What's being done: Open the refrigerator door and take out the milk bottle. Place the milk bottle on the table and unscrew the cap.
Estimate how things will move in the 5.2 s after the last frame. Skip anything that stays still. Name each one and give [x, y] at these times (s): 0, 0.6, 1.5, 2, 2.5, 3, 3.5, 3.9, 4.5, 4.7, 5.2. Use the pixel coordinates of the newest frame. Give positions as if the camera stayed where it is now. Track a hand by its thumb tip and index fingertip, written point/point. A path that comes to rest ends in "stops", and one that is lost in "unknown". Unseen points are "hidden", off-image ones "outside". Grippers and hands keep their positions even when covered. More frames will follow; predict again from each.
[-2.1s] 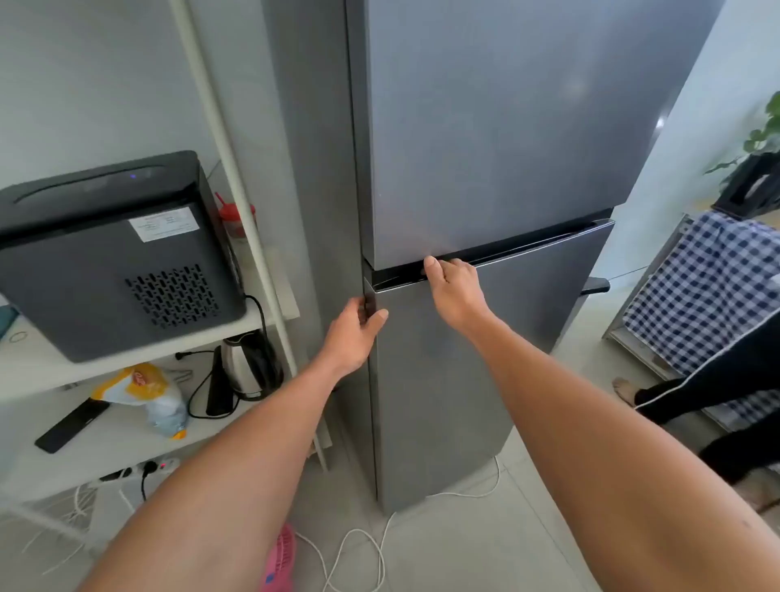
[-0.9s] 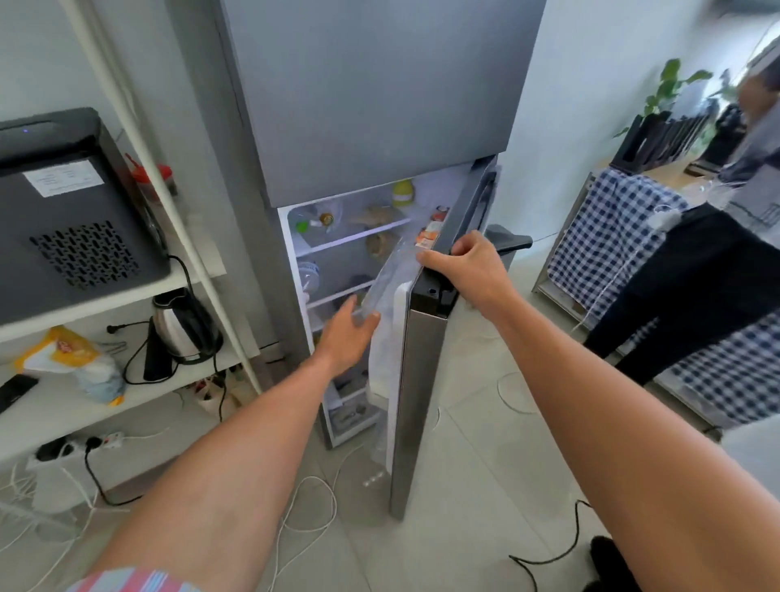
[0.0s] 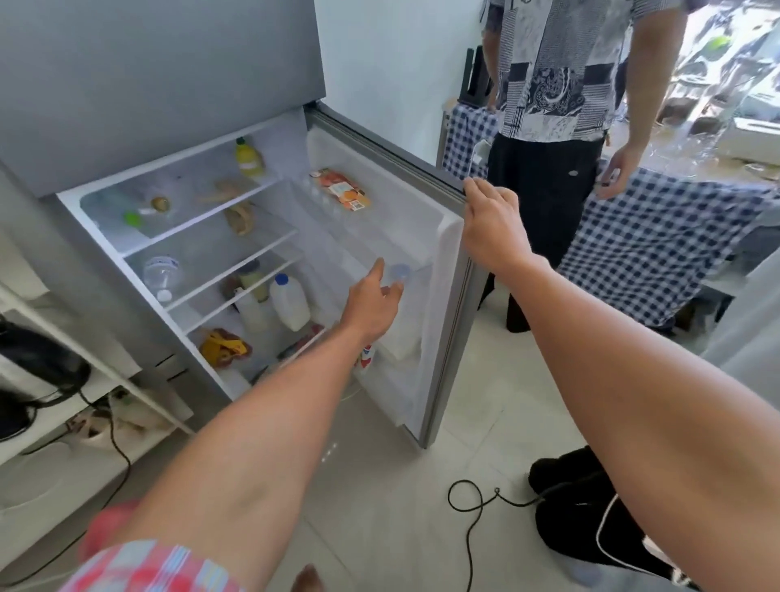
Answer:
gray lower refrigerator door: [388, 275] [372, 246] [374, 257] [349, 306] [193, 354] [131, 304] [126, 288] [145, 298] stops
large white plastic milk bottle: [400, 317] [400, 317] [354, 306] [278, 338] [103, 358] [46, 339] [41, 329] [49, 327] [133, 306] [187, 308] [401, 373]
blue bottle cap: [400, 272] [400, 272] [311, 281] [252, 275] [49, 283] outside outside outside [78, 224] [149, 227] [412, 281]
left hand: [398, 281]/[378, 261] [402, 312]/[391, 312] [344, 301]/[342, 304] [262, 314]/[265, 316] [74, 328]/[81, 339] [9, 313]/[16, 323] [5, 305]/[13, 311] [12, 305]/[3, 313] [37, 263]/[47, 300] [85, 245]/[117, 299] [366, 299]/[348, 341]
right hand: [479, 213]/[466, 203] [468, 210]/[478, 184] [468, 211]/[474, 185] [393, 235]/[406, 227] [191, 267]/[210, 234] [112, 230]/[138, 208] [84, 198]/[100, 207] [117, 257]/[136, 283] [190, 295]/[168, 315] [235, 298]/[216, 314] [451, 380]/[418, 378]

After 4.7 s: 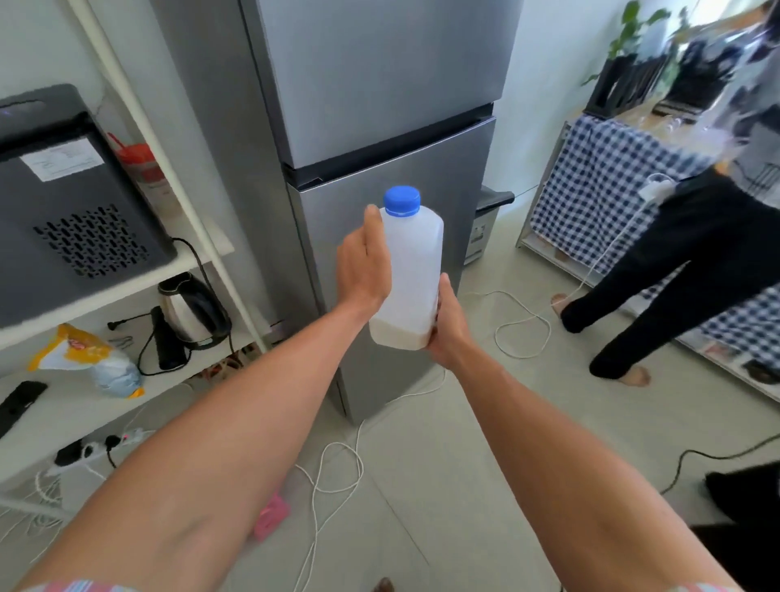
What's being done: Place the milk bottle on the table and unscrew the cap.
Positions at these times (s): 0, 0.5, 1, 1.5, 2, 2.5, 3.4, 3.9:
large white plastic milk bottle: [407, 276] [637, 363] outside hidden hidden hidden hidden hidden
blue bottle cap: [402, 200] [681, 274] outside hidden hidden hidden hidden hidden
left hand: [370, 209]/[377, 258] [634, 285]/[620, 321] outside unknown
right hand: [441, 273]/[412, 286] [691, 376]/[625, 372] outside unknown

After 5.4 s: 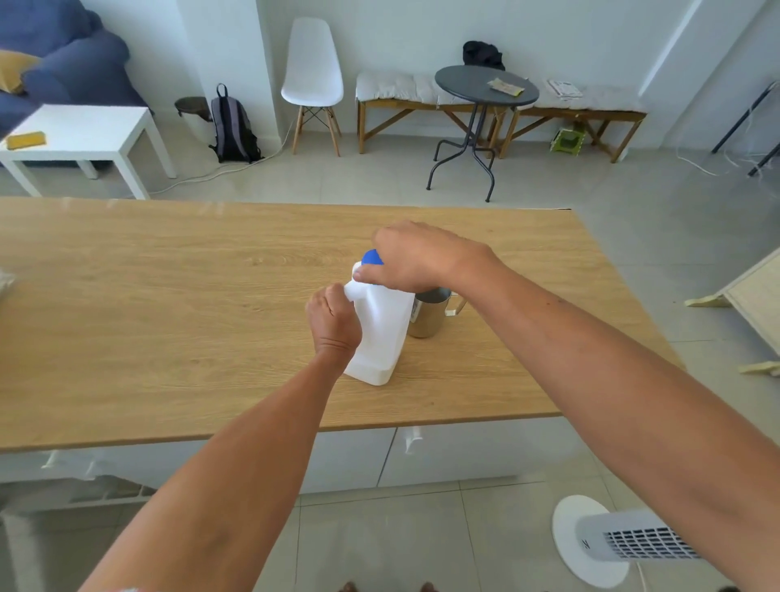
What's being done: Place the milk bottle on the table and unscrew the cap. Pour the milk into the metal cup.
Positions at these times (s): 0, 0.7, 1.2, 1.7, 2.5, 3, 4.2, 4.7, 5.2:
large white plastic milk bottle: [379, 325] [380, 321] [382, 321] [382, 321] [379, 315] [373, 322] [353, 318] [352, 313] [351, 311]
blue bottle cap: [374, 259] [465, 291] [451, 352] stops
left hand: [336, 295]/[336, 311] [336, 296]/[339, 319] [338, 299]/[350, 319] [338, 297]/[345, 317] [371, 253]/[357, 281] [384, 257]/[378, 277] [397, 266]/[380, 287] [398, 263]/[384, 281] [401, 262]/[386, 278]
right hand: [359, 270]/[395, 268] [450, 303]/[464, 283] [440, 366]/[450, 344] [463, 287]/[454, 290] [446, 308]/[449, 319] [447, 305]/[450, 318] [445, 307]/[442, 317] stops

